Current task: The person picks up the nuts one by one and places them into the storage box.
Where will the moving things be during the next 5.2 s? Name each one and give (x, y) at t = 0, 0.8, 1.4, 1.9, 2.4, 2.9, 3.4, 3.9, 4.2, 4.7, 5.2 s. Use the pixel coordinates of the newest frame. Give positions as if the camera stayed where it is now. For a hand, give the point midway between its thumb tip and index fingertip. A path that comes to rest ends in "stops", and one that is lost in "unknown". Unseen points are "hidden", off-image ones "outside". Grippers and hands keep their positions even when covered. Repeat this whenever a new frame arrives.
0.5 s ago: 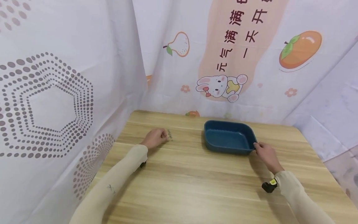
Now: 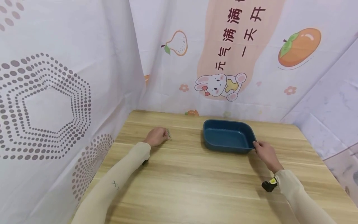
small metal nut: (167, 131) (167, 132) (168, 132) (169, 133) (169, 133) (173, 132) (177, 131) (181, 131) (183, 131) (188, 131) (190, 131)
left hand: (166, 139) (163, 139) (165, 138) (166, 135) (167, 134) (171, 133) (176, 132) (179, 132) (182, 132) (186, 133) (189, 132)

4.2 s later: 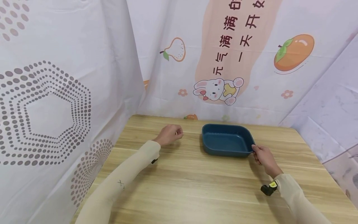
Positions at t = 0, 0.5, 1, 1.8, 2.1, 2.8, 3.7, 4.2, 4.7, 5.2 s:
small metal nut: (182, 134) (187, 135) (189, 135) (194, 135) (196, 135) (201, 135) (206, 139) (206, 140) (206, 140) hidden
left hand: (181, 136) (185, 136) (188, 136) (193, 137) (195, 137) (199, 138) (205, 141) stops

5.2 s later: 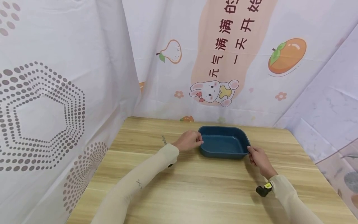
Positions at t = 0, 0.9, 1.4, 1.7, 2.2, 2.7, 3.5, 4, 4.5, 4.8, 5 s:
left hand: (202, 144) (181, 140) (166, 139) (160, 138) (159, 138) (162, 139) (160, 141) (160, 141) (158, 141) stops

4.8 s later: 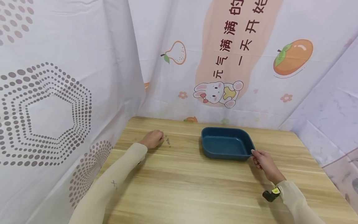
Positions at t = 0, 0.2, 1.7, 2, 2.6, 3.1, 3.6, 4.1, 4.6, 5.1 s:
small metal nut: (163, 138) (163, 138) (170, 135) (173, 134) (177, 133) (182, 134) (186, 134) (191, 136) (194, 135) (197, 136)
left hand: (160, 141) (160, 140) (168, 136) (171, 135) (176, 134) (180, 134) (185, 134) (190, 135) (192, 136) (195, 135)

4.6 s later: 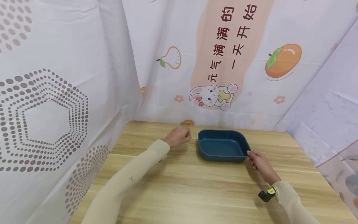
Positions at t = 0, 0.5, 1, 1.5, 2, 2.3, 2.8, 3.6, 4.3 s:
small metal nut: (190, 137) (193, 138) (197, 138) (199, 139) (200, 140) (201, 141) (202, 142) hidden hidden
left hand: (189, 138) (192, 138) (195, 138) (197, 140) (199, 141) (200, 142) (201, 143) (199, 142) (178, 141)

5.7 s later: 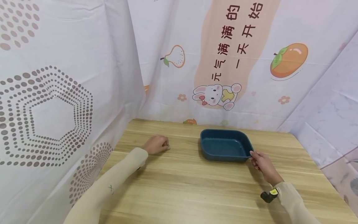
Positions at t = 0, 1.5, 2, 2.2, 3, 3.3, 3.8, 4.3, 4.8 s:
small metal nut: (169, 148) (169, 147) (168, 146) (168, 146) (168, 145) (169, 145) (170, 143) (173, 142) (176, 141)
left hand: (166, 149) (167, 148) (166, 148) (165, 149) (166, 146) (166, 146) (167, 144) (170, 143) (174, 143)

